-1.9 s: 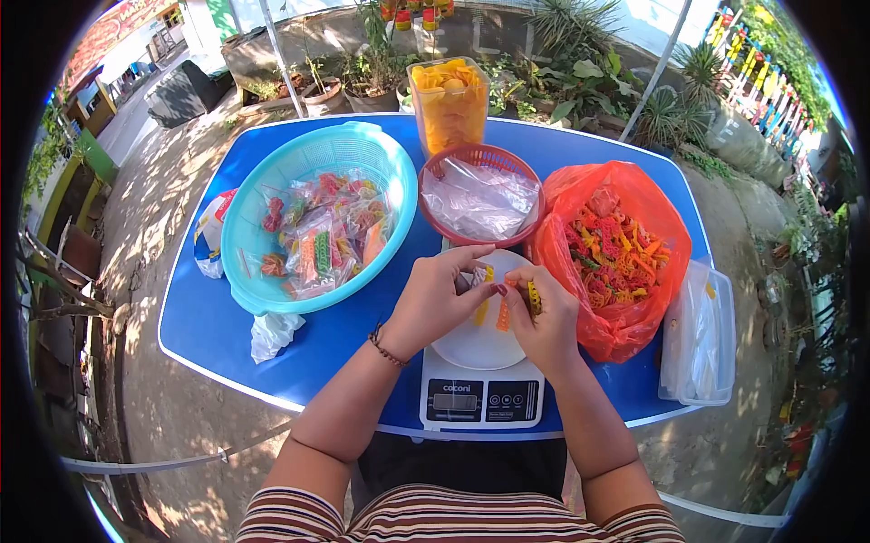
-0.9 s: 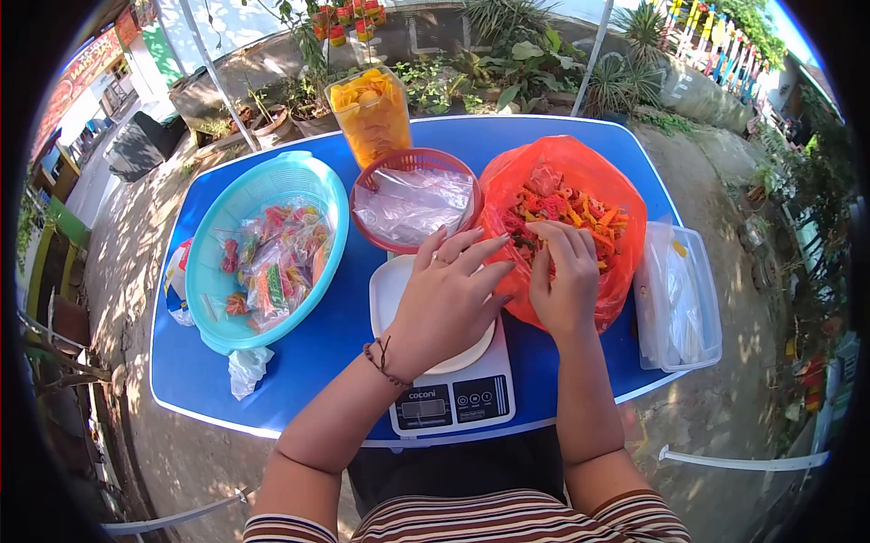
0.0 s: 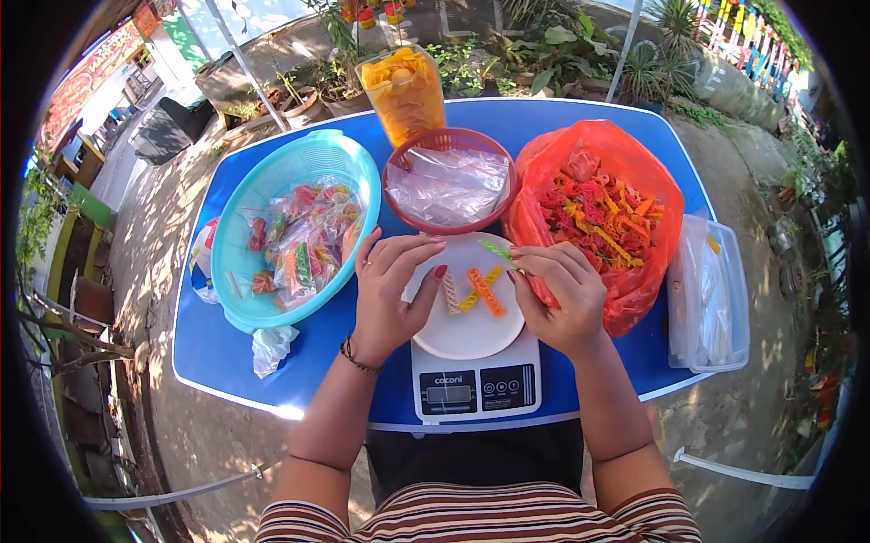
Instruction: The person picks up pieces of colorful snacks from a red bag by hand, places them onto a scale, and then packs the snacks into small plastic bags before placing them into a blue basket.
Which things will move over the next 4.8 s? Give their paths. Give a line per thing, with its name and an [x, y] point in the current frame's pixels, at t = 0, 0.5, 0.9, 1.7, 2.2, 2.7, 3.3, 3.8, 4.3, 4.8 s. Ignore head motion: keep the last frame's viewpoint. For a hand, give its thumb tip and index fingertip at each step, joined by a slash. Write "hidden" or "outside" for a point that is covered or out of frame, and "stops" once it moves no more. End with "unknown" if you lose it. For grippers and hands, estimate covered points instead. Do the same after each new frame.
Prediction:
green lattice snack piece: [496, 250] [457, 290] [457, 290] [457, 290] [457, 290] [457, 290] [457, 290] [457, 290] hidden hidden
small clear zip bag: hidden hidden hidden hidden [425, 208] [405, 258] [437, 272] [446, 286] [457, 292] [458, 279]
left hand: [436, 273]/[442, 251] [408, 281]/[415, 242] [404, 295]/[420, 246] [422, 288]/[427, 240] [403, 273]/[404, 228] [379, 251]/[419, 248] [426, 273]/[429, 256] [436, 292]/[433, 288] [444, 297]/[440, 296] [459, 306]/[461, 277]
right hand: [519, 273]/[521, 263] [488, 295]/[481, 284] [518, 266]/[511, 255] [496, 283]/[485, 268] [431, 240]/[420, 212] [450, 304]/[419, 287] [484, 298]/[466, 280] [470, 303]/[459, 288] [470, 317]/[462, 311] [467, 307]/[461, 296]

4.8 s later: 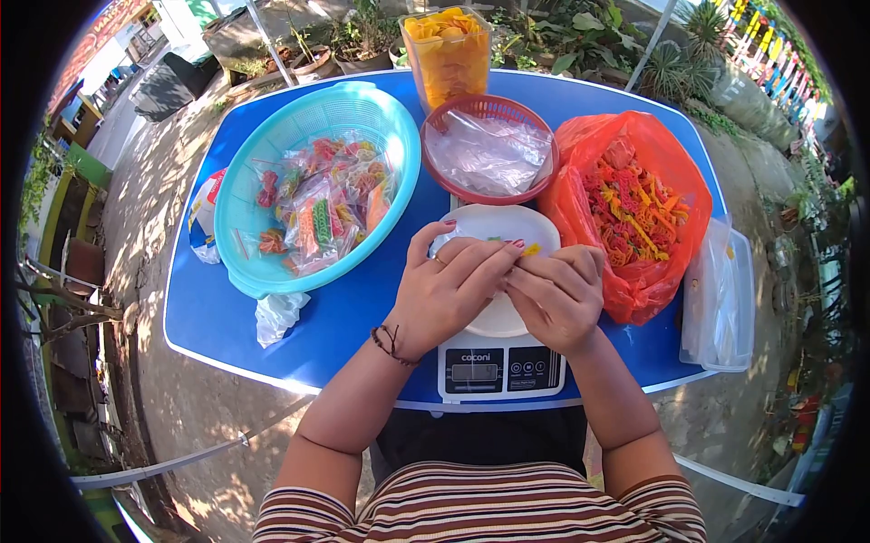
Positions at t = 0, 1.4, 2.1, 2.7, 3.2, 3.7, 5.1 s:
white lattice snack piece: hidden hidden hidden hidden hidden [507, 262] [464, 266]
green lattice snack piece: hidden [521, 258] [485, 259] [458, 260] [454, 257] [460, 257] [472, 272]
small clear zip bag: [506, 252] [486, 263] [491, 267] [460, 248] [457, 245] [460, 246] [471, 259]
left hand: [499, 280]/[511, 250] [504, 281]/[500, 243] [487, 262]/[494, 254] [440, 220]/[463, 214] [441, 223]/[453, 214] [461, 233]/[460, 218] [470, 243]/[473, 223]
right hand: [512, 283]/[512, 271] [539, 261]/[543, 249] [507, 291]/[509, 269] [502, 289]/[491, 273] [483, 315]/[474, 298] [526, 268]/[529, 264] [530, 260]/[528, 239]

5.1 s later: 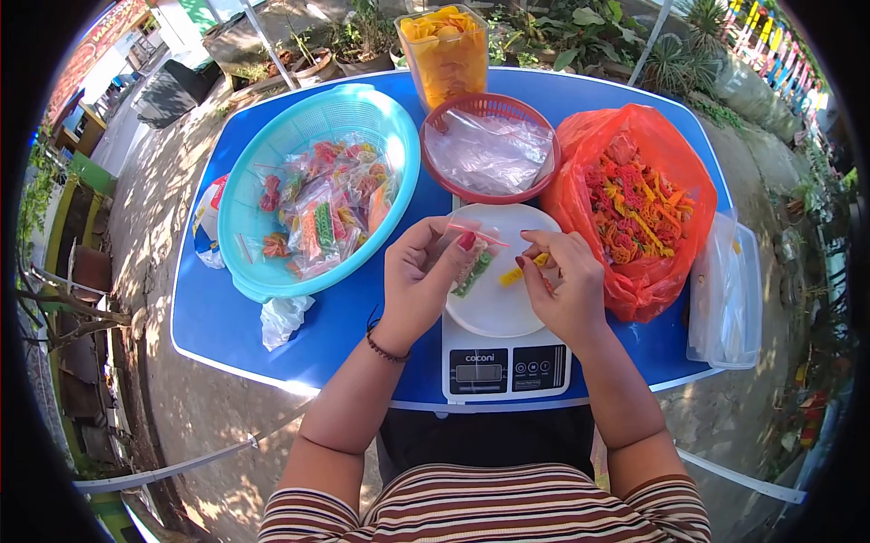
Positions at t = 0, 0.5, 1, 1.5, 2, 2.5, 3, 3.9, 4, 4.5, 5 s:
orange lattice snack piece: hidden [551, 239] [531, 250] [495, 255] [459, 260] hidden hidden hidden hidden [498, 286] hidden
long yellow lattice snack piece: [522, 270] [522, 270] [522, 270] [522, 270] [527, 256] [534, 255] [530, 256] [517, 276] [516, 278] [509, 289] hidden
green lattice snack piece: [473, 273] [486, 273] [480, 273] [475, 272] [469, 272] hidden hidden hidden hidden [522, 291] hidden
small clear zip bag: [472, 259] [478, 263] [476, 265] [485, 261] [467, 254] [486, 273] [495, 276] [502, 273] [501, 278] [509, 283] [508, 286]
left hand: [470, 243]/[473, 223] [486, 260]/[487, 236] [494, 269]/[496, 243] [487, 262]/[496, 241] [454, 232]/[470, 219] [499, 282]/[500, 246] [495, 272]/[507, 250] [493, 271]/[500, 257] [498, 274]/[500, 260] [492, 270]/[490, 266] [493, 286]/[488, 272]
right hand: [533, 259]/[530, 238] [585, 233]/[592, 223] [565, 253]/[575, 244] [525, 282]/[516, 264] [533, 262]/[532, 248] [551, 261]/[571, 238] [546, 263]/[560, 249] [526, 271]/[531, 263] [528, 273]/[532, 268] [539, 274]/[542, 270] [526, 284]/[530, 279]

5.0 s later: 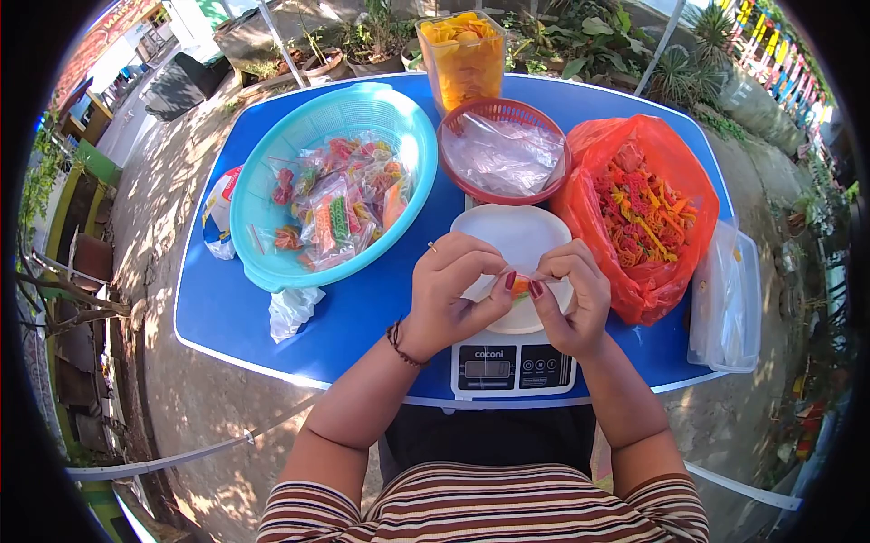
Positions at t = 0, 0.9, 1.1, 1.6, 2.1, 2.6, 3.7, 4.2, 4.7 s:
small clear zip bag: [519, 284] [363, 188] [363, 205] stops
left hand: [506, 281]/[503, 268] [327, 213]/[333, 203] [338, 241]/[341, 223] [513, 277]/[529, 222] [618, 329]/[636, 281] [625, 316]/[627, 291] [626, 220]/[626, 204] [621, 217]/[619, 197] [622, 225]/[622, 208]
right hand: [539, 280]/[542, 276] [388, 204]/[377, 191] [384, 229]/[372, 210] [532, 254]/[531, 230] [640, 318]/[651, 287] [668, 275]/[666, 257] [661, 238]/[668, 212] [649, 247]/[648, 230] [649, 247]/[654, 228]

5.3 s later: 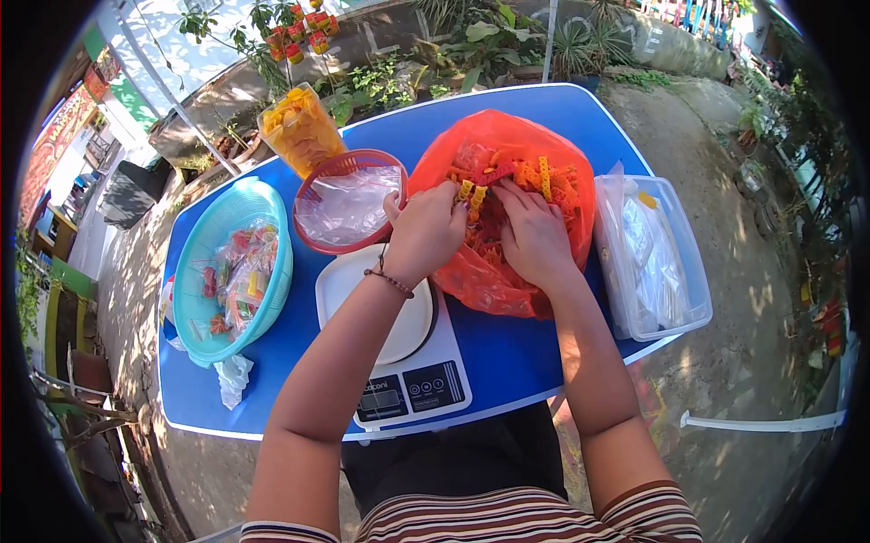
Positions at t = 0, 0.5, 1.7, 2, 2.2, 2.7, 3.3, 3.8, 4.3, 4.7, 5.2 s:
short yellow lattice snack piece: [464, 191] [458, 190] [462, 198] [461, 192] [446, 202] [365, 298] stops
curved yellow lattice snack piece: [477, 201] [472, 196] [476, 203] [477, 191] [462, 208] [379, 303] hidden hidden hidden hidden [375, 296]
short green lattice snack piece: hidden hidden hidden [513, 183] [479, 207] [374, 290] hidden hidden hidden [385, 312] [385, 312]
pink-red lattice snack piece: hidden hidden hidden hidden hidden hidden hidden hidden hidden [524, 222] [419, 277]
left hand: [458, 207]/[451, 206] [455, 203]/[446, 206] [457, 214]/[451, 212] [466, 210]/[458, 203] [444, 221]/[439, 208] [361, 317]/[351, 294] [447, 287]/[445, 256] [470, 223]/[474, 202] [464, 220]/[459, 200] [433, 249]/[437, 226] [331, 293]/[334, 269]
right hand: [508, 229]/[499, 191] [508, 230]/[495, 209] [534, 201]/[536, 191] [532, 199]/[531, 192] [497, 225]/[501, 217] [392, 313]/[388, 306] [535, 216]/[536, 193] [510, 236]/[501, 217] [532, 232]/[530, 214] [531, 207]/[529, 203] [426, 258]/[423, 249]

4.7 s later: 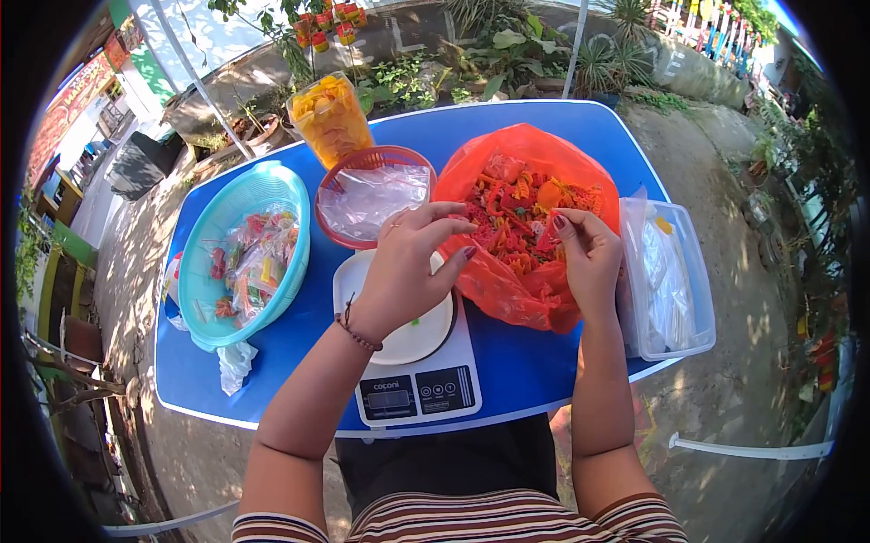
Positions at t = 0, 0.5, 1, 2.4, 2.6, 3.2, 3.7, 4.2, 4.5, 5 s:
pink-red lattice snack piece: [549, 235] [447, 280] [399, 288] stops
small clear zip bag: hidden hidden hidden [322, 254] [351, 283] [322, 267] [332, 271] [336, 275] [328, 274] [337, 277]
left hand: [463, 254]/[470, 231] [354, 287]/[359, 264] [346, 293]/[346, 271] [330, 273]/[300, 231] [350, 282]/[351, 255] [330, 270]/[326, 254] [334, 273]/[333, 257] [341, 276]/[337, 266] [335, 274]/[334, 266] [344, 280]/[335, 267]
right hand: [558, 221]/[555, 217] [457, 262]/[454, 253] [423, 270]/[412, 262] [362, 269]/[346, 260] [373, 291]/[361, 287] [411, 295]/[419, 305] [389, 321]/[378, 303] [381, 335]/[370, 320] [382, 336]/[382, 323] [391, 318]/[378, 301]

